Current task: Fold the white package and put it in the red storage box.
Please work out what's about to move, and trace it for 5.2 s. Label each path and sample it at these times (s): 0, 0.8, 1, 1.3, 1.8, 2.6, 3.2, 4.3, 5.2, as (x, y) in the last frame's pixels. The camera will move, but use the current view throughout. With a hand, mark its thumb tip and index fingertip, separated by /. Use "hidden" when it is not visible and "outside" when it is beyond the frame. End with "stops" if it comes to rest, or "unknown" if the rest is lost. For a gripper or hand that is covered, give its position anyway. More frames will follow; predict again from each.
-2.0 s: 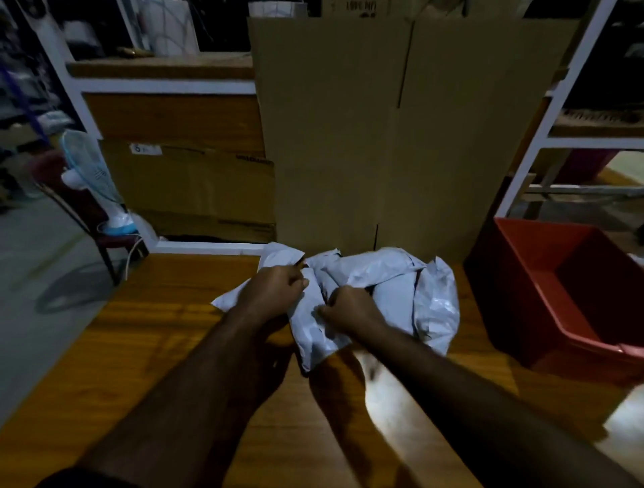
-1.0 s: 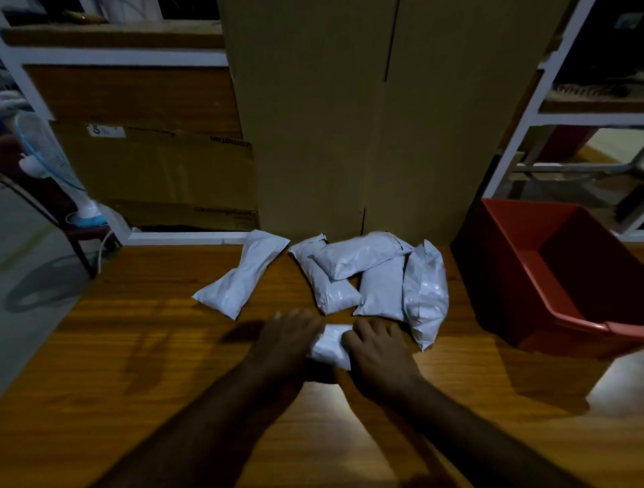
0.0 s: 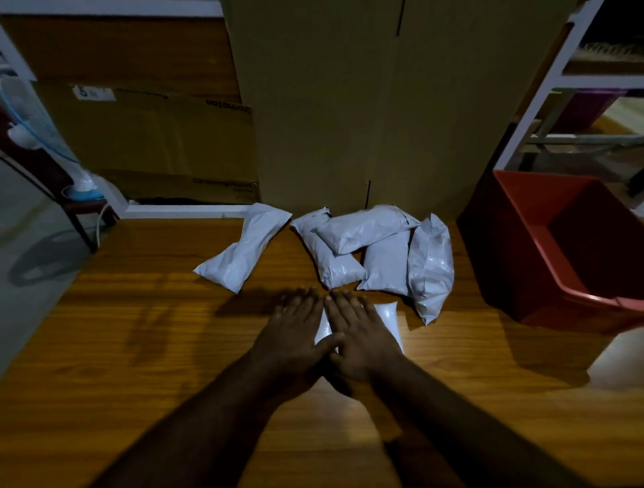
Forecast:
white plastic package: (326, 328) (333, 325) (331, 326) (329, 326) (330, 330) (335, 328) (328, 334) (328, 332) (387, 311)
left hand: (340, 332)/(322, 290) (326, 324)/(314, 302) (326, 301)/(317, 299) (326, 309)/(313, 294) (319, 311)/(308, 292) (315, 353)/(313, 330) (321, 326)/(311, 305) (313, 323)/(300, 301) (370, 296)/(367, 273)
right hand: (323, 343)/(330, 300) (340, 327)/(348, 295) (336, 300)/(343, 292) (335, 314)/(345, 286) (340, 316)/(348, 286) (360, 349)/(350, 321) (339, 328)/(343, 303) (341, 329)/(353, 299) (400, 307)/(422, 297)

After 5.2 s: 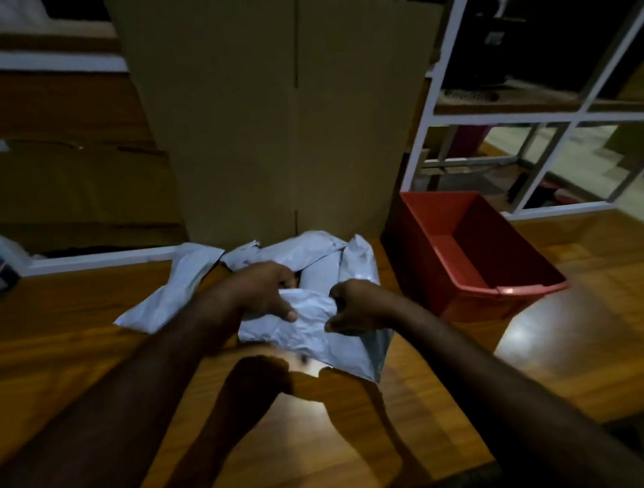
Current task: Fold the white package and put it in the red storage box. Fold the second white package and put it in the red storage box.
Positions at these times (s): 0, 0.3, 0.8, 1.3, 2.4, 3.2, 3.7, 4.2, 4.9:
white plastic package: (314, 332) (399, 238) (466, 230) (454, 234) (457, 240) (473, 221) (481, 251) stops
white plastic package: (359, 264) (359, 264) (359, 264) (359, 264) (359, 264) (359, 264) (358, 277) (339, 279) (308, 349)
left hand: (295, 320)/(291, 299) (388, 212)/(372, 182) (469, 196)/(482, 201) (483, 188)/(472, 223) (480, 190)/(484, 215) (431, 218)/(431, 204) (326, 279)/(330, 271) (326, 287)/(345, 236) (304, 346)/(298, 317)
right hand: (325, 326)/(341, 313) (427, 227)/(436, 226) (499, 215)/(505, 220) (481, 233)/(483, 232) (493, 256)/(492, 247) (468, 231)/(465, 217) (349, 286)/(364, 271) (359, 290)/(353, 267) (306, 344)/(307, 332)

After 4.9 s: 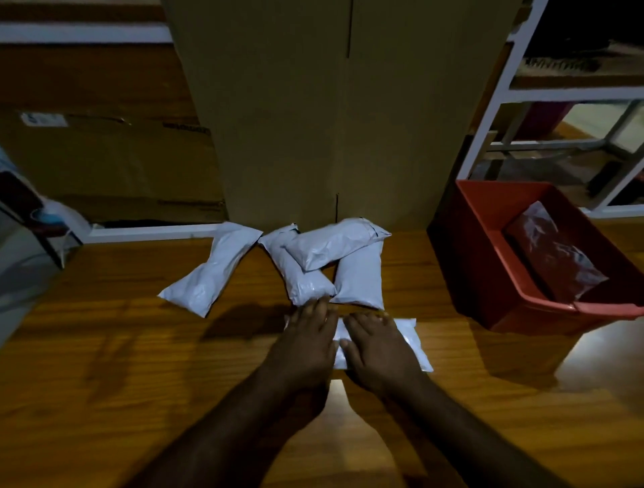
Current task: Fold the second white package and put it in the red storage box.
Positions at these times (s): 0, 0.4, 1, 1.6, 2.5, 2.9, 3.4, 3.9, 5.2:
white plastic package: (344, 342) (344, 347) (349, 348) (350, 349) (342, 369) (338, 355) stops
left hand: (340, 340)/(335, 308) (335, 351)/(333, 317) (334, 334)/(328, 306) (342, 338)/(329, 306) (331, 360)/(323, 331) (329, 355)/(319, 327) (326, 354)/(323, 323) (333, 347)/(315, 317) (313, 393)/(310, 328)
right hand: (343, 339)/(344, 325) (347, 350)/(348, 316) (362, 342)/(369, 312) (361, 342)/(368, 312) (350, 361)/(352, 333) (342, 359)/(349, 324) (345, 344)/(348, 319) (347, 350)/(360, 318) (307, 390)/(324, 338)

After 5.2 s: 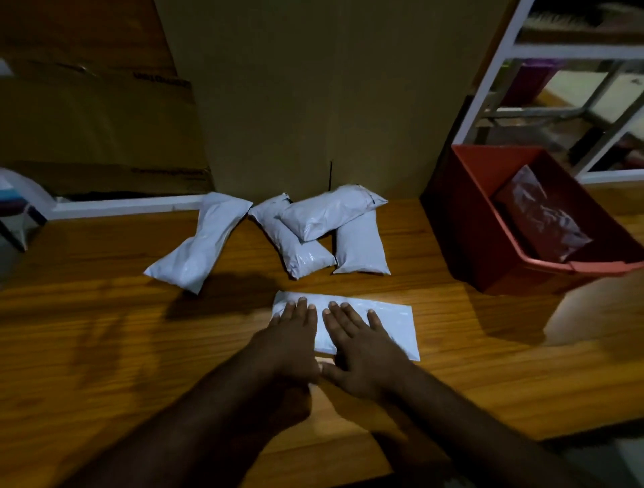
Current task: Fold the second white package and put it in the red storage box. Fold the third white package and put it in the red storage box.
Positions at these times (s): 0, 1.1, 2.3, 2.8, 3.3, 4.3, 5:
white plastic package: (342, 324) (343, 325) (523, 204) (503, 200) (508, 196) (539, 187) (532, 220)
white plastic package: (330, 211) (330, 211) (330, 211) (330, 211) (330, 211) (330, 211) (315, 217)
left hand: (319, 364)/(311, 302) (313, 358)/(333, 304) (560, 193)/(528, 193) (499, 209)/(479, 207) (539, 203)/(504, 186) (537, 157)/(537, 141) (306, 226)/(310, 220)
right hand: (315, 361)/(326, 310) (355, 367)/(363, 316) (577, 209)/(580, 215) (566, 235)/(565, 217) (578, 222)/(571, 209) (572, 194)/(570, 177) (359, 220)/(348, 202)

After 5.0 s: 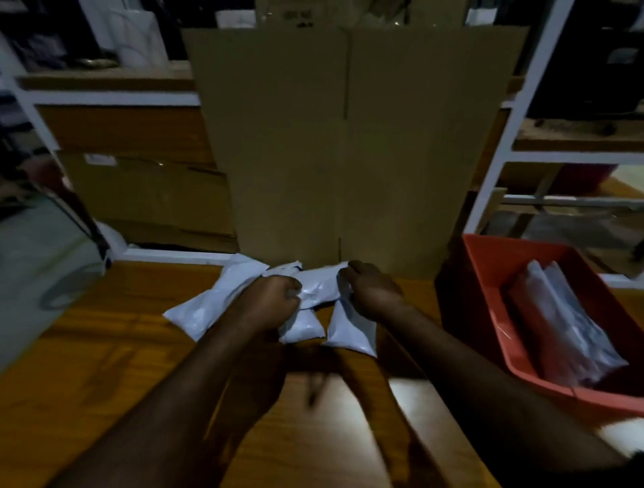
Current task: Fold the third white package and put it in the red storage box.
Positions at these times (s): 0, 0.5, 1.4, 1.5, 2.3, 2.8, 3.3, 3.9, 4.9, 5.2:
white plastic package: (318, 285) (314, 279) (299, 392) (304, 392) (309, 391) (311, 394) (312, 388) (314, 404) (302, 435) (307, 426)
left hand: (293, 294)/(301, 289) (302, 313)/(293, 259) (274, 395)/(280, 372) (285, 399)/(292, 365) (296, 414)/(292, 363) (290, 416)/(298, 364) (293, 386)/(300, 357) (299, 370)/(285, 352) (286, 413)/(290, 375) (291, 406)/(293, 368)
right hand: (352, 294)/(347, 276) (338, 288)/(340, 269) (302, 438)/(308, 378) (298, 432)/(306, 368) (291, 406)/(311, 365) (306, 400)/(318, 363) (308, 386)/(315, 358) (311, 366)/(332, 340) (292, 415)/(312, 377) (301, 415)/(313, 379)

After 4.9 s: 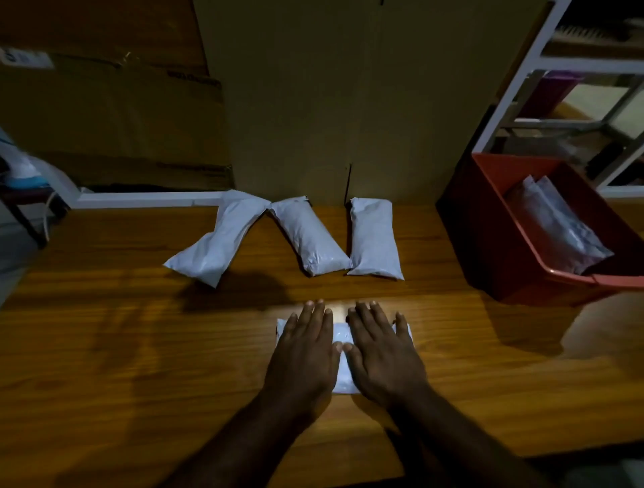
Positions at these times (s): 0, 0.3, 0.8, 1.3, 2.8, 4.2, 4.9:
white plastic package: (342, 356) (344, 351) (343, 352) (344, 356) (338, 348) (338, 354) (371, 357)
left hand: (340, 338)/(330, 304) (340, 331)/(331, 297) (328, 340)/(308, 308) (333, 345)/(311, 313) (327, 341)/(323, 307) (330, 347)/(311, 311) (340, 353)/(336, 322)
right hand: (346, 339)/(352, 303) (354, 337)/(352, 304) (356, 341)/(361, 306) (358, 346)/(358, 314) (350, 340)/(358, 304) (348, 343)/(354, 310) (402, 359)/(406, 344)

